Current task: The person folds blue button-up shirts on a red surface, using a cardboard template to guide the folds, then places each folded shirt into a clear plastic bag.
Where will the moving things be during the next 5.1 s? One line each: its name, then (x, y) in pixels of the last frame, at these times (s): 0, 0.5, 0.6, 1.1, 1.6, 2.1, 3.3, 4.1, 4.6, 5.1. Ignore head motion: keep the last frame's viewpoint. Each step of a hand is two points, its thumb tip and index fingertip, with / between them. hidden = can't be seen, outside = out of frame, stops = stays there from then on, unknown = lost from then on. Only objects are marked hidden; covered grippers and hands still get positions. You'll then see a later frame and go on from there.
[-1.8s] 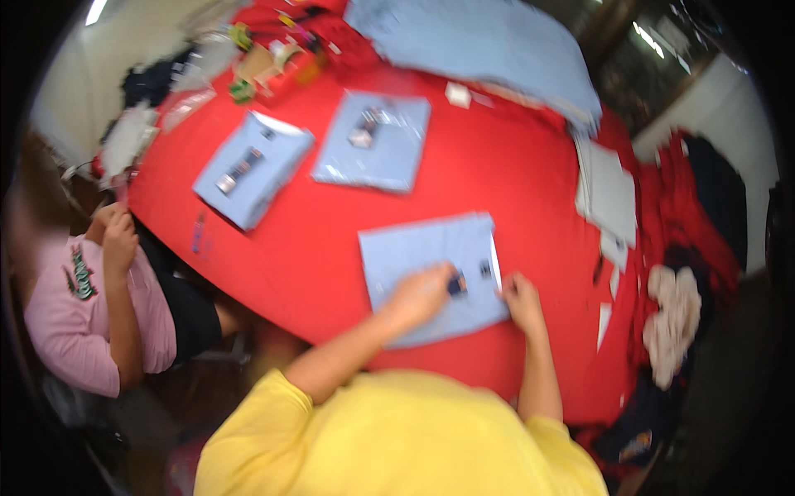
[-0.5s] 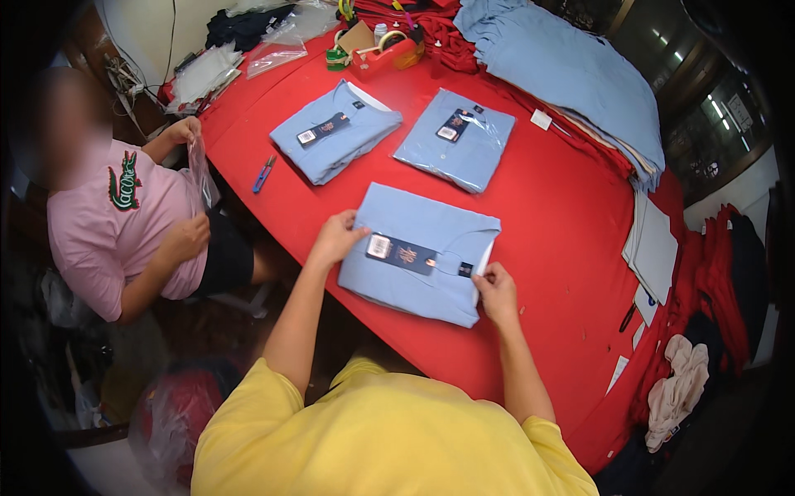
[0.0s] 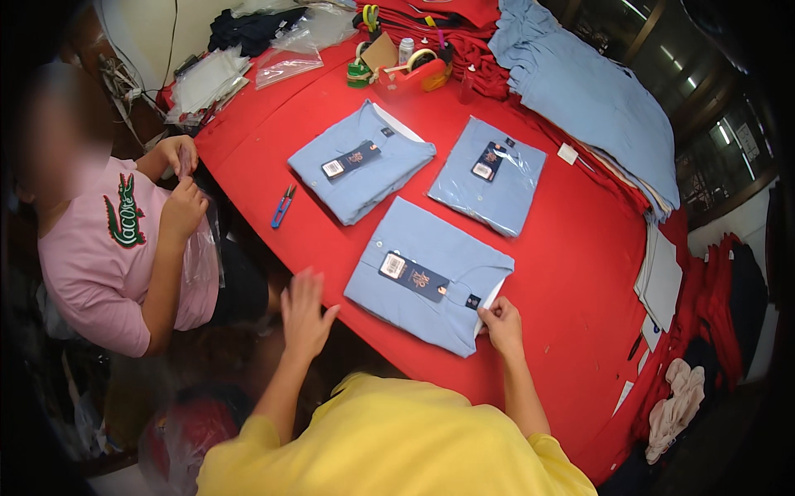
folded blue shirt with white insert at collar: (429, 277) (431, 277) (430, 277) (433, 279) (430, 278) (429, 279) (401, 251) (396, 243) stops
blue button-up shirt with chest pocket: (488, 175) (488, 175) (488, 175) (488, 175) (488, 175) (488, 175) (549, 289) (587, 322) (584, 287) (564, 274)
clear plastic bag: (488, 175) (488, 175) (488, 175) (488, 175) (488, 175) (488, 175) (548, 290) (587, 322) (583, 289) (565, 274)
folded blue shirt with dark tag: (360, 161) (360, 161) (360, 161) (360, 161) (360, 161) (365, 156) (266, 156) stops
left hand: (330, 305)/(313, 276) (375, 297)/(381, 287) (383, 305)/(386, 296) (366, 282)/(359, 273) (307, 281)/(307, 296) (333, 178)/(307, 168) (471, 255)/(468, 226) (580, 248)/(583, 239) (538, 286)/(543, 282) (560, 251)/(565, 246)
right hand: (480, 307)/(487, 313) (483, 309)/(488, 315) (483, 310)/(488, 315) (484, 310)/(491, 316) (483, 309)/(488, 313) (477, 313)/(482, 317) (578, 323)/(578, 326) (643, 296)/(636, 285) (617, 329)/(614, 315) (562, 287)/(566, 277)

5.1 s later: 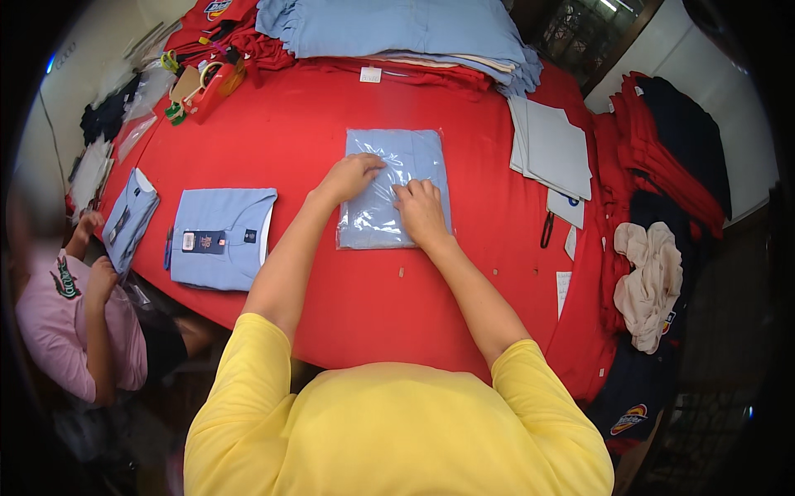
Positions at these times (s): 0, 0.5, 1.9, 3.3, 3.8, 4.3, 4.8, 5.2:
blue button-up shirt with chest pocket: (394, 188) (395, 191) (387, 226) (405, 212) (408, 199) stops
clear plastic bag: (394, 188) (395, 193) (399, 225) (364, 234) (306, 297) (309, 298) (301, 308) (301, 308)
left hand: (371, 168)/(380, 160) (399, 178)/(409, 164) (317, 236)/(302, 212) (305, 254)/(294, 224) (249, 356)/(234, 334) (251, 357)/(244, 349) (253, 374)/(246, 363) (230, 336)/(217, 326)
right hand: (397, 203)/(396, 190) (399, 220)/(396, 217) (494, 208)/(491, 197) (463, 199)/(466, 197) (462, 147)/(464, 144) (388, 285)/(389, 286) (399, 261)/(397, 265) (396, 266)/(394, 267)

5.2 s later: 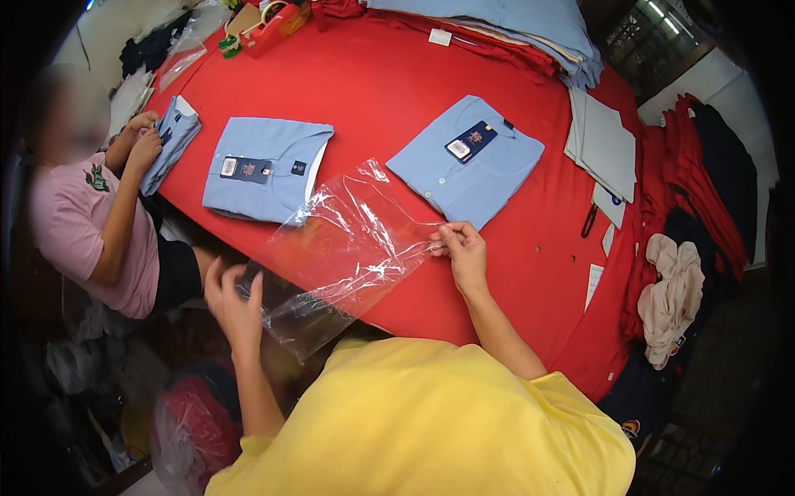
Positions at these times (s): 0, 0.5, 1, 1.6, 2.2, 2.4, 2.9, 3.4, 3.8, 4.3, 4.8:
folded blue shirt with white insert at collar: (266, 170) (266, 170) (266, 170) (266, 170) (266, 170) (266, 170) (266, 170) (266, 170) (272, 178) (262, 104) (259, 94)
blue button-up shirt with chest pocket: (466, 162) (466, 162) (466, 162) (466, 162) (466, 162) (466, 162) (455, 162) (472, 172) (470, 170) (469, 176) (473, 180)
clear plastic bag: (339, 257) (341, 283) (311, 331) (398, 350) (403, 327) (407, 320) hidden hidden hidden hidden hidden
left hand: (260, 279)/(247, 268) (357, 191)/(349, 191) (282, 297)/(275, 295) (356, 319)/(352, 315) (359, 295)/(349, 285) (352, 281)/(342, 259) (422, 185)/(420, 189) (288, 146)/(292, 133) (288, 157)/(293, 138) (253, 81)/(248, 70) (235, 76)/(227, 74)
right hand: (443, 227)/(440, 228) (435, 252)/(430, 253) (400, 330)/(396, 326) (464, 357)/(463, 356) (456, 336)/(466, 336) (469, 329)/(489, 322) (520, 141)/(524, 134) (525, 155)/(525, 147) (524, 155)/(523, 146) (525, 159)/(525, 150) (528, 164)/(528, 153)

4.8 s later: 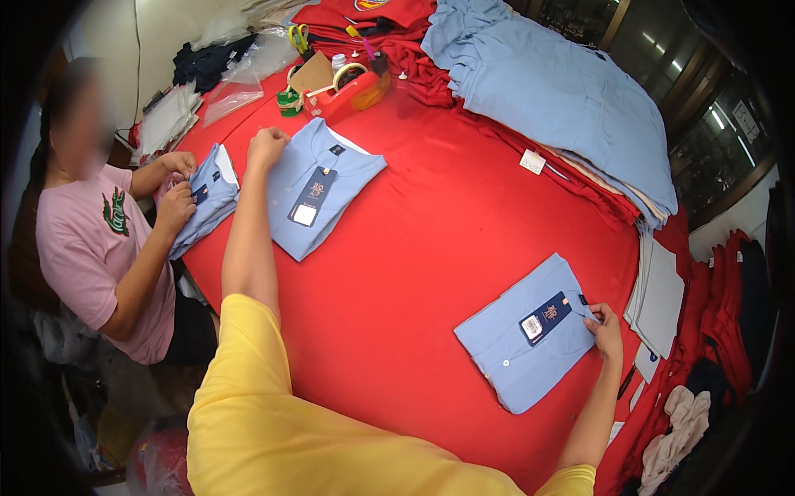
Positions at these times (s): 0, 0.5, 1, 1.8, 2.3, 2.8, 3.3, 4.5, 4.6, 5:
blue button-up shirt with chest pocket: (528, 332) (527, 333) (520, 325) (495, 332) (493, 331) (494, 333) (491, 336) (490, 328) (492, 330) (484, 333)
left hand: (292, 146)/(284, 139) (306, 163)/(301, 161) (335, 336)/(335, 350) (439, 300)/(441, 284) (434, 296)/(432, 287) (435, 300)/(437, 289) (426, 316)/(427, 300) (439, 314)/(436, 286) (435, 325)/(429, 292) (523, 390)/(537, 380)
right hand: (584, 322)/(587, 310) (585, 323)/(587, 312) (577, 317)/(582, 308) (552, 346)/(553, 342) (556, 342)/(554, 340) (553, 344)/(552, 341) (544, 364)/(546, 355) (558, 329)/(556, 327) (558, 334)/(556, 326) (540, 346)/(541, 325)

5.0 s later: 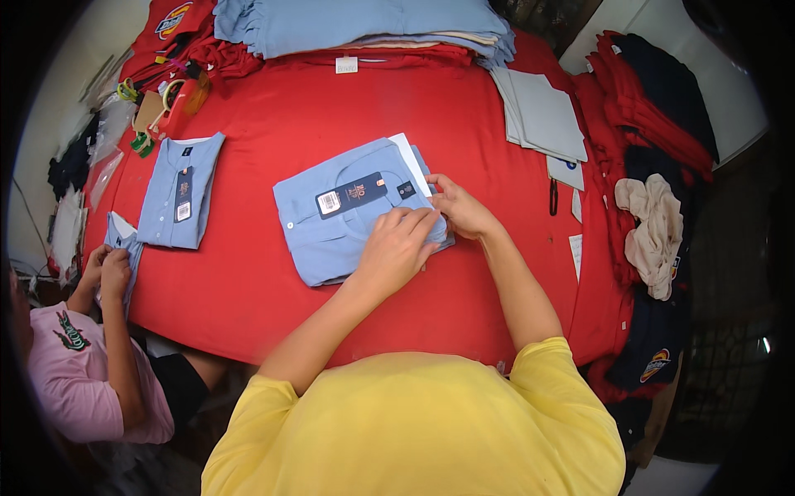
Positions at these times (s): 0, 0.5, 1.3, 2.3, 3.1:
blue button-up shirt with chest pocket: (360, 212) (362, 205) (326, 229) (385, 248) (378, 249)
white cardboard template: (410, 162) (435, 174) (537, 113) (530, 115) (530, 115)
left hand: (427, 241)/(432, 224) (398, 247)/(407, 232) (187, 301)/(181, 288) (294, 220)/(290, 210) (266, 262)/(269, 263)
right hand: (428, 200)/(421, 184) (465, 169)/(455, 160) (566, 146)/(577, 143) (555, 231)/(555, 219) (544, 247)/(548, 244)

